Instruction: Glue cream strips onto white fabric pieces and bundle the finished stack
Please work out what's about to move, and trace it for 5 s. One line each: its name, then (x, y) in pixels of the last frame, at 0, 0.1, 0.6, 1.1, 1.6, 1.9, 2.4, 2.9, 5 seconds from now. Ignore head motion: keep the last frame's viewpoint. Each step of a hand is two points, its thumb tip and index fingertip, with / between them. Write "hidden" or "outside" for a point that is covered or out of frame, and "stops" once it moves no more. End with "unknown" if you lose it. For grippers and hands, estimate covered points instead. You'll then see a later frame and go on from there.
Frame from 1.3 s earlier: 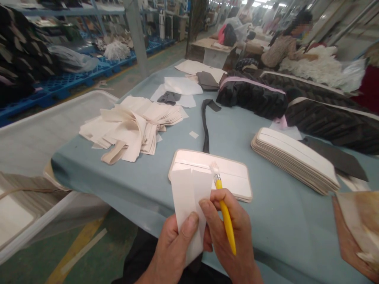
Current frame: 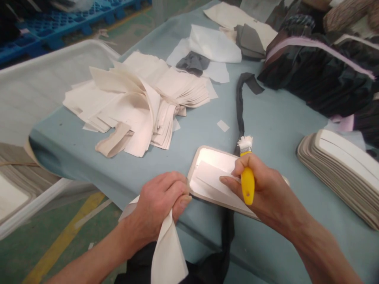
yellow-handled glue brush: (247, 170) (243, 166) (237, 163) (235, 160) (234, 161) (245, 164) (264, 172) (287, 175) (320, 191)
bunch of cream strips: (163, 229) (166, 225) (173, 223) (173, 220) (189, 208) (188, 211) (188, 209) (192, 212) hidden
cream strip: (234, 185) (231, 182) (226, 177) (226, 180) (228, 181) (232, 180) (234, 180) (243, 179) (239, 178)
left hand: (186, 192)/(186, 201) (187, 190)/(192, 190) (190, 188)/(194, 185) (187, 185)/(196, 180) (199, 180)/(205, 174) (197, 184)/(205, 173) (191, 183)/(204, 173) (193, 182)/(213, 169) unknown
right hand: (225, 177)/(239, 178) (223, 174)/(236, 175) (220, 174)/(229, 168) (221, 172)/(224, 165) (220, 173)/(224, 166) (227, 176)/(233, 169) (245, 182)/(253, 176) (267, 185)/(274, 184) (293, 190)/(298, 195)

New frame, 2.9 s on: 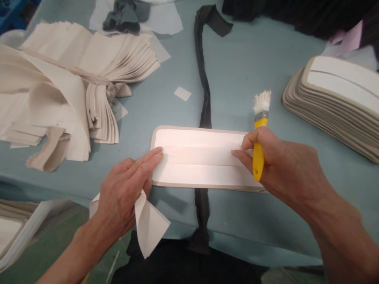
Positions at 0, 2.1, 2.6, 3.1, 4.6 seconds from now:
yellow-handled glue brush: (259, 136) (303, 143) (304, 144) (302, 146) (246, 121)
bunch of cream strips: (144, 211) hidden hidden (145, 208) (145, 203)
right hand: (240, 154)/(247, 150) (272, 150)/(279, 154) (273, 152)/(282, 154) (268, 152)/(277, 155) (227, 133)/(234, 131)

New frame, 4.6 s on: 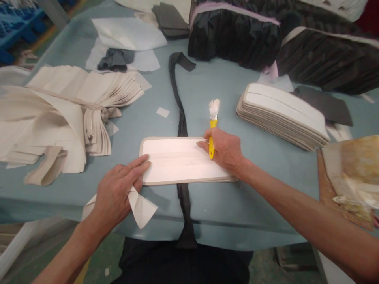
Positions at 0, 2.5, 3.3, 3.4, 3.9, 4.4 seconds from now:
yellow-handled glue brush: (213, 129) (250, 146) (208, 158) (206, 157) (207, 160) (212, 167)
bunch of cream strips: (136, 202) (127, 210) (129, 218) (131, 219) (132, 214) (132, 214)
cream strip: (189, 159) (155, 160) hidden hidden hidden hidden
white fabric panel with beige edging: (284, 106) (218, 148) (191, 157) (188, 158) (188, 158) (192, 160)
left hand: (140, 176)/(151, 166) (132, 182)/(141, 169) (128, 189)/(140, 176) (130, 190)/(142, 177) (133, 187)/(145, 176) (134, 186)/(145, 176)
right hand: (200, 140)/(206, 138) (226, 175)/(240, 160) (192, 181)/(204, 171) (191, 180)/(202, 170) (191, 182)/(200, 171) (208, 169)/(207, 161)

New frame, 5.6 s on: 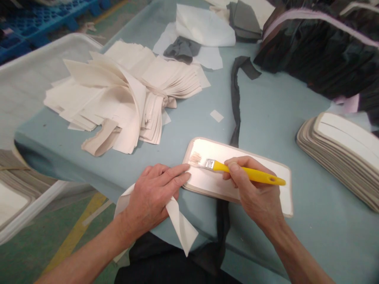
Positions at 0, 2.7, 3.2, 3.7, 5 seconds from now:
yellow-handled glue brush: (237, 170) (269, 268) outside outside (258, 259)
bunch of cream strips: (175, 215) outside outside outside (203, 237)
left hand: (174, 185)/(189, 176) (188, 251)/(202, 238) unknown
right hand: (228, 162)/(225, 174) (230, 253)/(220, 245) unknown

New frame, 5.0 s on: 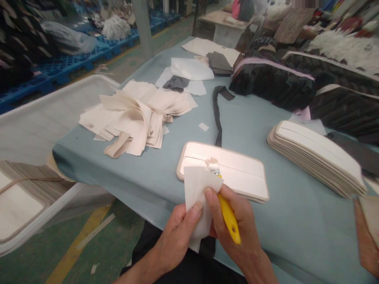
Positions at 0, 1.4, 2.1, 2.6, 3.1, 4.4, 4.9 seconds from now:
yellow-handled glue brush: (224, 203) (226, 153) (212, 148) (210, 148) (217, 150) (275, 164) (278, 165)
bunch of cream strips: (194, 207) (166, 211) (177, 190) (178, 184) (181, 181) (177, 176) (178, 176)
cream strip: (210, 197) (213, 166) (210, 166) (210, 168) (216, 168) (216, 167) (212, 166)
left hand: (201, 203)/(212, 214) (176, 185)/(166, 200) (181, 175)/(186, 173) (176, 172)/(185, 164) (174, 173)/(189, 164) (172, 174)/(189, 160) unknown
right hand: (208, 191)/(213, 213) (208, 158)/(216, 159) (203, 157)/(205, 154) (202, 158)/(204, 153) (207, 158)/(209, 153) (260, 168)/(264, 171) (262, 169)/(265, 171)

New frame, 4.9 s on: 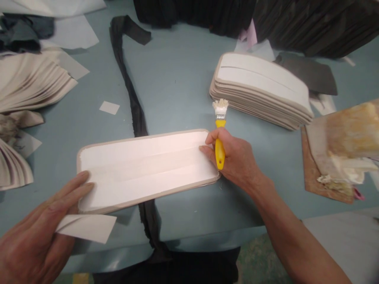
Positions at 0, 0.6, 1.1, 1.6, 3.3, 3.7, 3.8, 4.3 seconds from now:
yellow-handled glue brush: (220, 134) (246, 130) (200, 113) (202, 115) (330, 65) (247, 127) (189, 153) (170, 161)
bunch of cream strips: (73, 227) (75, 226) (75, 228) (86, 224) (71, 225) (53, 243) (33, 259) (51, 260)
white fabric panel with beige edging: (264, 78) (264, 78) (264, 78) (264, 78) (266, 87) (207, 130) (175, 151) (158, 163)
right hand: (204, 147)/(209, 146) (217, 143)/(225, 140) (181, 132)/(184, 127) (184, 131)/(188, 128) (273, 101)/(283, 93) (198, 178)/(211, 149) (167, 197)/(180, 168) (153, 202)/(165, 177)

